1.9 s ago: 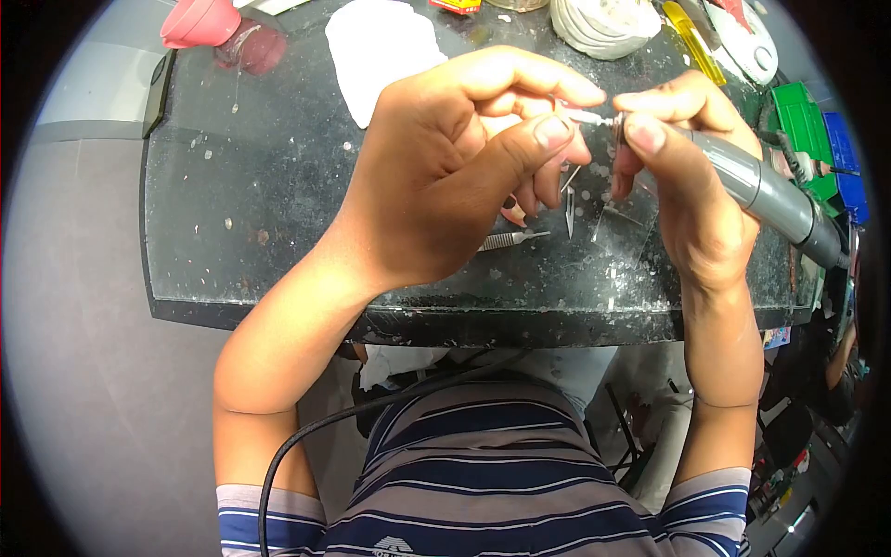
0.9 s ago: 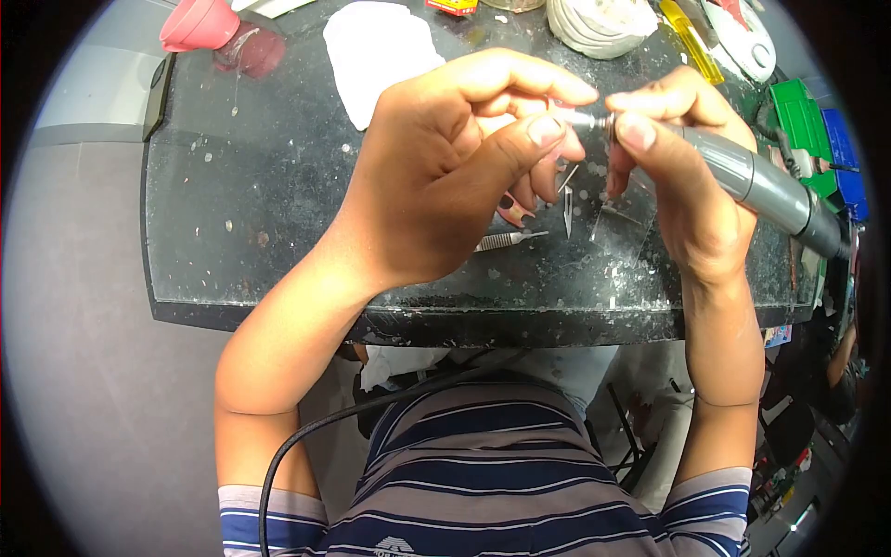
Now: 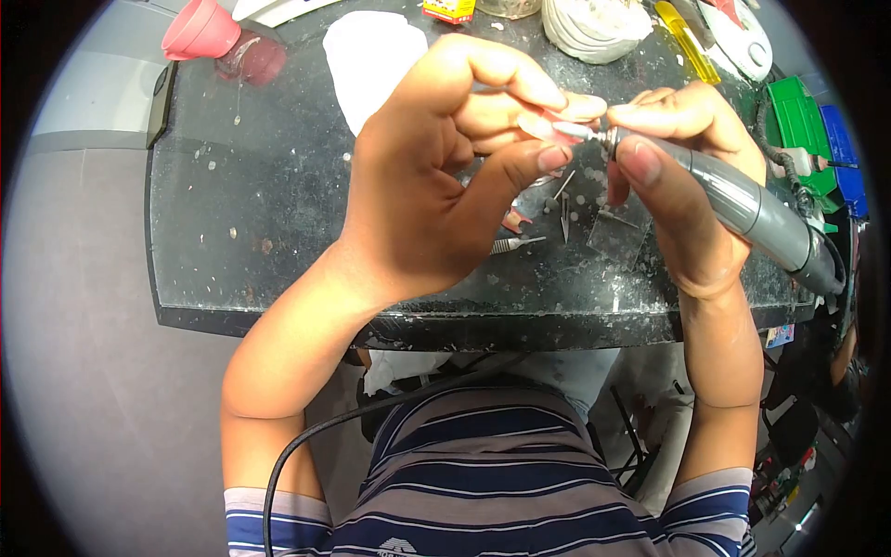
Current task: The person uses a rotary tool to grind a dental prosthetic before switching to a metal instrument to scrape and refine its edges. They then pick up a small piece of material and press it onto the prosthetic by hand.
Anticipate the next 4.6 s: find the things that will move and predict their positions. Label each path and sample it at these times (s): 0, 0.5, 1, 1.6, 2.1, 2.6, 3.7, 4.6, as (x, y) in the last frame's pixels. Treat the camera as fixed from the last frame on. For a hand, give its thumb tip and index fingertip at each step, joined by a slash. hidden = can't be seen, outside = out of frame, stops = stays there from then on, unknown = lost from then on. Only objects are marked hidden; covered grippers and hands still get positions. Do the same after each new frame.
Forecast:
grey rotary handpiece: (745, 203) (723, 230) (716, 234) (722, 235) (727, 230) (731, 224) (746, 221) (761, 208)
small pink partial denture: (560, 135) (553, 136) (559, 137) (561, 138) (554, 127) (551, 122) (558, 115) (523, 83)
left hand: (553, 146)/(536, 79) (543, 154)/(536, 100) (533, 147)/(533, 114) (536, 156)/(537, 122) (535, 148)/(522, 114) (534, 143)/(511, 111) (530, 142)/(533, 121) (525, 121)/(488, 51)
right hand: (628, 164)/(623, 125) (600, 178)/(605, 142) (589, 188)/(598, 151) (593, 192)/(599, 157) (605, 181)/(609, 144) (613, 159)/(618, 129) (628, 146)/(633, 113) (679, 122)/(653, 87)

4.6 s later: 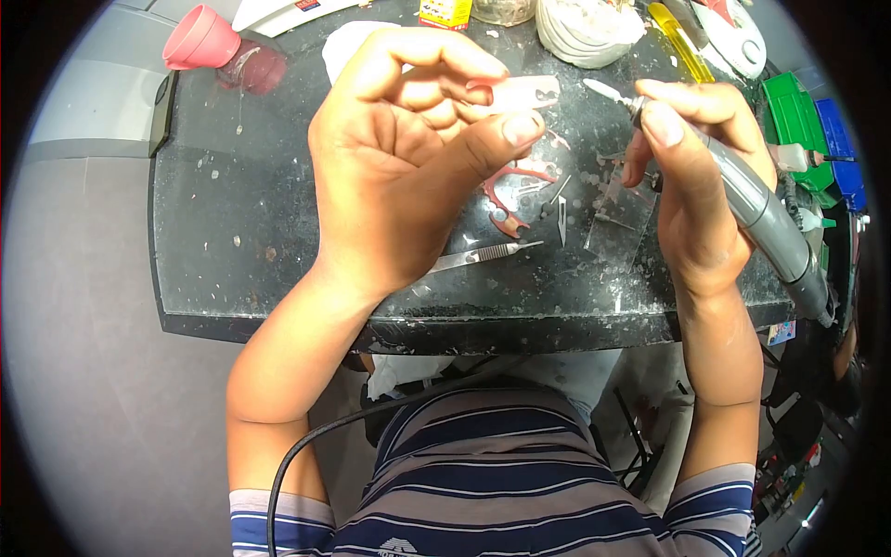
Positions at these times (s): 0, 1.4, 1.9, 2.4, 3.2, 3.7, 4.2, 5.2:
grey rotary handpiece: (752, 206) (751, 203) (736, 226) (685, 266) (701, 250) (723, 236) (733, 214) (724, 214)
small pink partial denture: (515, 93) (530, 102) (531, 95) (541, 124) (536, 134) (532, 128) (543, 129) (549, 144)
left hand: (518, 130)/(481, 63) (478, 92)/(500, 109) (511, 113)/(536, 81) (535, 139)/(545, 97) (523, 127)/(549, 95) (520, 107)/(543, 86) (537, 132)/(561, 109) (527, 149)/(566, 119)
right hand: (668, 125)/(643, 91) (685, 144)/(658, 97) (644, 173)/(644, 123) (584, 210)/(622, 143) (592, 193)/(614, 146) (610, 171)/(628, 140) (623, 167)/(636, 139) (604, 168)/(610, 143)

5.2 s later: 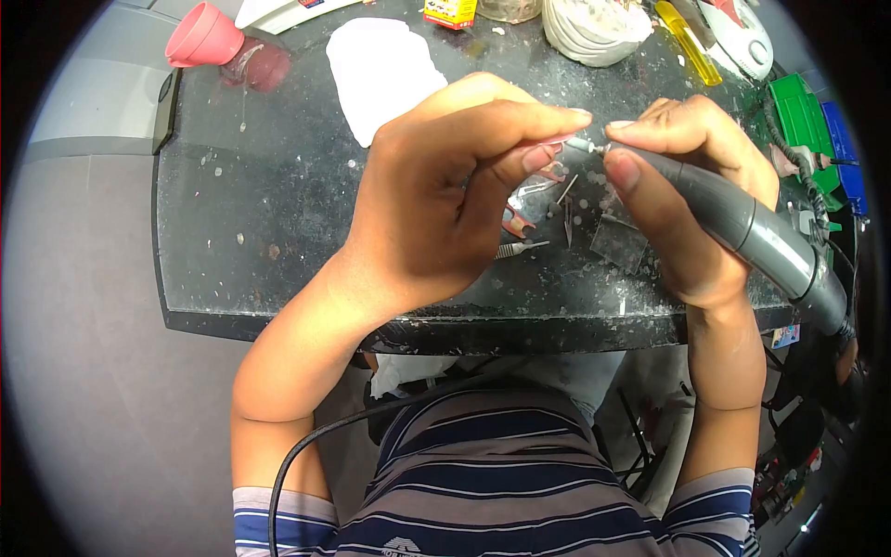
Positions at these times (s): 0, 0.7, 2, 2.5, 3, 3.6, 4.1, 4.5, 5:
grey rotary handpiece: (738, 223) hidden hidden (751, 90) (733, 105) (710, 93) stops
small pink partial denture: (557, 143) hidden hidden (585, 188) (583, 186) (580, 178) (584, 177) (580, 178) (575, 179)
small squeeze bottle with pink powder: (794, 162) (794, 162) (794, 162) (794, 162) (794, 162) (788, 107) (785, 123) (809, 185) (801, 174)
left hand: (534, 149)/(574, 118) (560, 179)/(605, 131) (551, 197)/(590, 156) (552, 197)/(594, 154) (563, 191)/(601, 153) (570, 192)/(596, 148) (571, 193)/(599, 147) (569, 185)/(600, 145) (574, 194)/(608, 151)
right hand: (612, 170)/(619, 144) (798, 88)/(784, 73) (771, 64)/(767, 49) (731, 52)/(722, 72) (703, 70)/(726, 126) (771, 111)/(776, 93) (778, 126)/(773, 89) (797, 185)/(794, 161) (809, 165)/(832, 174)

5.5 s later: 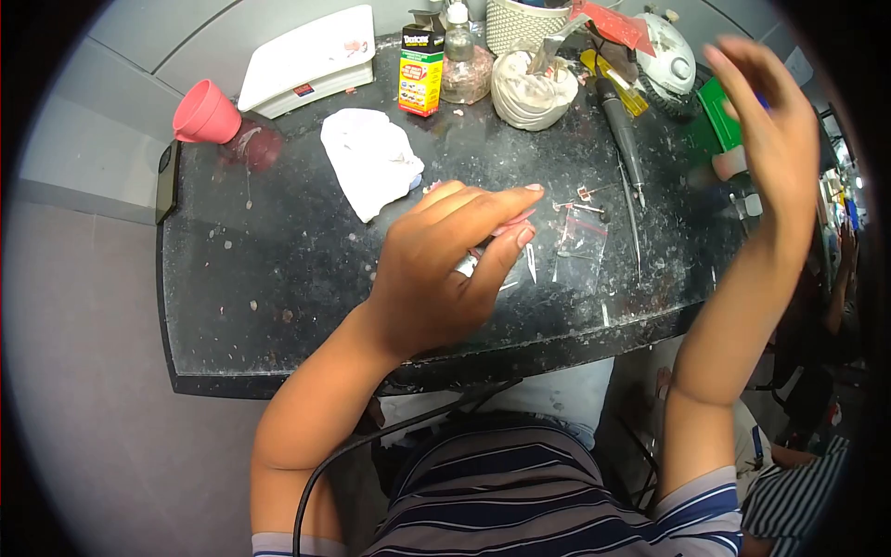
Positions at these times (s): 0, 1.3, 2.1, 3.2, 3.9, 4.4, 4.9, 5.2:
pink wax sheets: (615, 28) (615, 28) (656, 58) (700, 75) stops
white woven tool holder basket: (525, 25) (525, 25) (525, 25) (525, 25) (524, 47) (551, 101) (564, 117) (564, 117)
white and teal toothbrush: hidden hidden hidden hidden hidden (571, 27) (600, 86) (601, 106)
right hand: (714, 53)/(720, 45) outside/(627, 18) (659, 71)/(656, 62) (678, 22)/(684, 5) (531, 28)/outside (613, 123)/(610, 53) (620, 51)/(609, 30) (610, 64)/(621, 48)

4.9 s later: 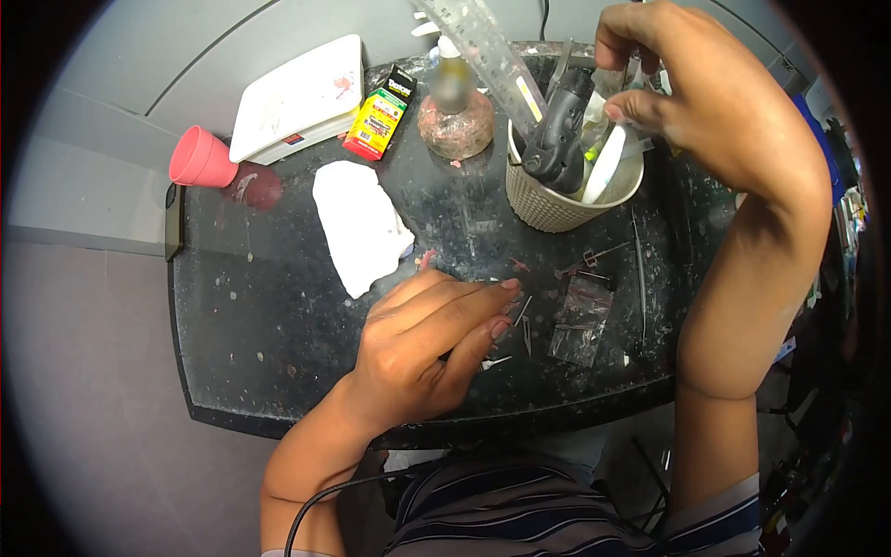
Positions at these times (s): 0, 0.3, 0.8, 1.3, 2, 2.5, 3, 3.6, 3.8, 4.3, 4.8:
white and teal toothbrush: (608, 156) (611, 171) (608, 183) (613, 173) (669, 95) (657, 89) (665, 181) (681, 205) (686, 199) (697, 138) (669, 131)
left hand: (499, 318)/(507, 293) (496, 316)/(507, 294) (494, 318)/(507, 294) (492, 322)/(512, 299) (497, 325)/(512, 301) (496, 320)/(511, 296) (493, 324)/(505, 306) (502, 332)/(511, 312) (499, 328)/(506, 311) (497, 323)/(510, 302) (494, 320)/(502, 300)
right hand: (637, 115)/(624, 80) (625, 118)/(638, 98) (630, 117)/(608, 99) (632, 135)/(614, 125) (707, 107)/(699, 102) (680, 81)/(665, 62) (660, 221)/(676, 213) (683, 193)/(692, 197) (696, 198)/(705, 198) (675, 190)/(673, 167) (602, 227)/(601, 194)

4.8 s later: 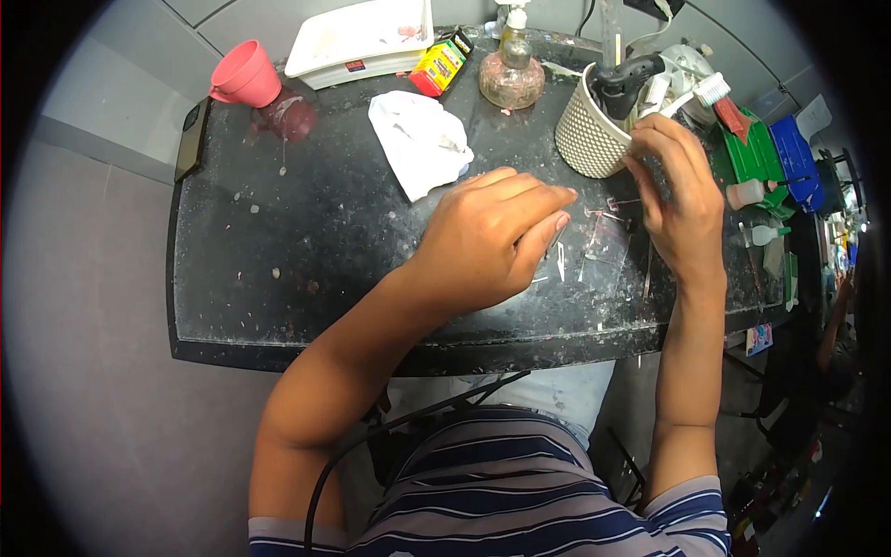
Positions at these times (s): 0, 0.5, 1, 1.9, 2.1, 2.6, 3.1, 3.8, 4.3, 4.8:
small pink partial denture: hidden hidden hidden (533, 184) (535, 174) (536, 159) (525, 164) (526, 151) (544, 167) (523, 148)
white woven tool holder basket: (600, 130) (580, 62) (578, 38) (585, 56) stops
small clear zip bag: (606, 246) (606, 246) (606, 246) (601, 261) (601, 259) (598, 230) stops
left hand: (556, 220)/(565, 202) (558, 221)/(567, 207) (552, 211)/(559, 195) (544, 193)/(553, 171) (548, 187)/(553, 161) (537, 169)/(545, 156) (535, 177)/(537, 152) (523, 161)/(532, 143) (536, 170)/(547, 163) (519, 148)/(526, 144)
right hand: (637, 163)/(642, 134) (607, 73)/(606, 49) (589, 43)/(594, 13) (610, 237)/(608, 222) (610, 231)/(609, 225) (681, 159)/(696, 167) (675, 188)/(698, 187) (678, 175)/(699, 187) (807, 374)/(801, 360) (788, 510)/(791, 481)

